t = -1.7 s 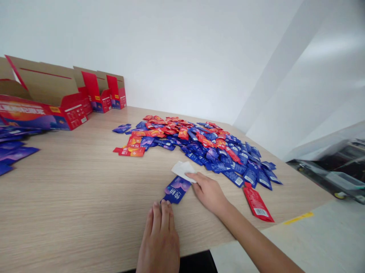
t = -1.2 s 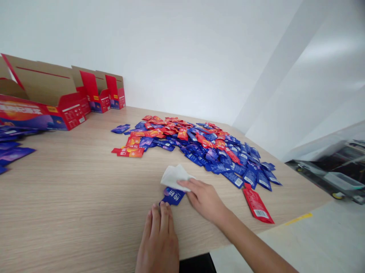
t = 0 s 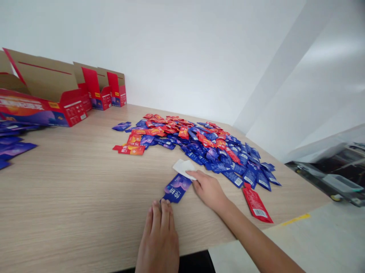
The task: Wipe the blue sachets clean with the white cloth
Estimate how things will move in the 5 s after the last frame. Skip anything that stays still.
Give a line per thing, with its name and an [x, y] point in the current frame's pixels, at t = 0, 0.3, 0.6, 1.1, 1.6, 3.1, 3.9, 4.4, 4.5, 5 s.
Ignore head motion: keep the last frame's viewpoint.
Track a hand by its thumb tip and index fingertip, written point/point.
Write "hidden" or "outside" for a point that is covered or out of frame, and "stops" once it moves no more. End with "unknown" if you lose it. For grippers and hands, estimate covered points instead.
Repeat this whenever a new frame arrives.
white cloth: [186, 169] [168, 184] [188, 167] [184, 169] [187, 171] [169, 188] [191, 167] [188, 169] [192, 170] [205, 184]
left hand: [170, 231]/[170, 207] [170, 230]/[169, 207] [168, 230]/[170, 206] [169, 230]/[170, 206] [171, 231]/[169, 207] [170, 231]/[169, 206] [169, 230]/[170, 205] [171, 229]/[170, 206] [170, 224]/[169, 204] [173, 199]/[173, 185]
right hand: [195, 181]/[185, 174] [185, 196]/[173, 187] [196, 180]/[187, 172] [194, 182]/[184, 174] [195, 183]/[186, 174] [183, 198]/[170, 190] [198, 178]/[190, 171] [196, 182]/[186, 174] [202, 180]/[193, 173] [209, 185]/[203, 177]

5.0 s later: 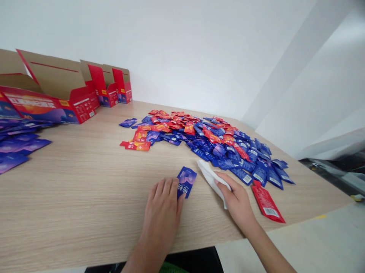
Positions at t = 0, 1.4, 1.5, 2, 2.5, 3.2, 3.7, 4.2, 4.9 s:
white cloth: [212, 180] [184, 185] [170, 190] [207, 172] [183, 183] [186, 181] [176, 190] [189, 179] [177, 188]
blue sachet: [185, 183] [181, 191] [189, 185] [185, 188] [179, 196] [179, 195] [189, 180] [181, 191] [190, 179]
left hand: [179, 194]/[179, 181] [182, 227]/[183, 203] [183, 230]/[186, 204] [183, 223]/[181, 200] [182, 225]/[178, 201] [181, 224]/[178, 201] stops
right hand: [216, 181]/[210, 173] [193, 199]/[183, 187] [185, 205]/[173, 192] [219, 187]/[209, 173] [197, 202]/[178, 186] [199, 200]/[180, 183] [192, 205]/[173, 189] [203, 196]/[188, 178] [195, 203]/[178, 187]

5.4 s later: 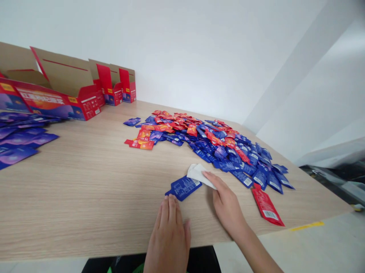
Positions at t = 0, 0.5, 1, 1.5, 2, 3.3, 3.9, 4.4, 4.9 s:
white cloth: [200, 175] [209, 173] [194, 176] [181, 184] [182, 186] [207, 176] [210, 179] stops
blue sachet: [185, 187] [185, 186] [184, 187] [183, 191] [187, 179] [190, 182] [112, 169] outside outside
left hand: [181, 220]/[178, 200] [183, 219]/[177, 199] [182, 219]/[177, 199] [181, 220]/[178, 200] [181, 218]/[178, 200] [182, 192]/[182, 183] [114, 162]/[114, 167] outside outside
right hand: [215, 191]/[200, 174] [217, 189]/[202, 172] [206, 193]/[189, 177] [197, 199]/[177, 185] [201, 198]/[182, 183] [218, 191]/[205, 175] [218, 188]/[208, 177] stops

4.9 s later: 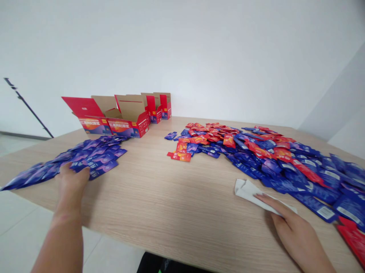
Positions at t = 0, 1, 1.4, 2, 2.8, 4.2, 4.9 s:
white cloth: [259, 196] [254, 198] [254, 198] [254, 198] [261, 192] [241, 205] [255, 205]
blue sachet: [82, 166] [119, 164] stops
blue sachet: hidden hidden [217, 161] [213, 175] [226, 207] [234, 219] [237, 213]
blue sachet with barcode: [211, 152] [211, 152] [210, 153] [218, 163] stops
left hand: [92, 159]/[78, 154] [184, 191]/[186, 185] [188, 197]/[191, 192] [204, 199]/[209, 190] [215, 222]/[216, 201] [228, 240]/[227, 218] [229, 240]/[229, 217]
right hand: [273, 211]/[257, 195] [213, 162]/[213, 156] [211, 167]/[211, 160] [222, 186]/[217, 181] [278, 207]/[265, 190] [257, 236]/[233, 205] [271, 236]/[246, 202]

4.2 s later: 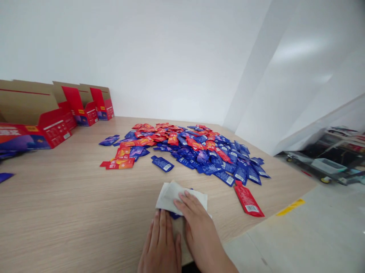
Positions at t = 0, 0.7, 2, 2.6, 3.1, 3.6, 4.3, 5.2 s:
white cloth: [179, 199] [191, 194] [201, 192] [196, 192] [183, 200] [175, 192] [168, 203] [201, 184]
blue sachet: [176, 214] [178, 207] [182, 204] [179, 205] [173, 213] [178, 206] [187, 191] [182, 200]
right hand: [192, 221]/[174, 202] [203, 215]/[186, 194] [212, 213]/[194, 193] [209, 214]/[190, 193] [192, 218]/[172, 204] [192, 209]/[179, 193] [187, 218]/[167, 202] [214, 198]/[200, 182]

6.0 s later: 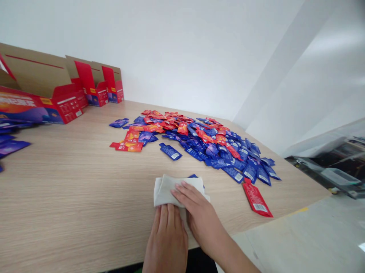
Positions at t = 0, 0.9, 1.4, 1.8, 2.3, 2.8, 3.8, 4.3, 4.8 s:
white cloth: [177, 192] [205, 174] [205, 174] [190, 182] [190, 185] [183, 190] [181, 191] [197, 178] [188, 184]
blue sachet: [193, 178] [188, 189] [188, 191] [184, 196] [183, 199] [194, 179] [194, 179] [184, 192] [182, 197]
right hand: [195, 203]/[175, 189] [215, 187]/[201, 173] [216, 190]/[200, 174] [205, 198]/[186, 182] [206, 203]/[186, 186] [200, 209]/[179, 190] [200, 206]/[182, 188] [206, 198]/[191, 185] [203, 198]/[188, 183]

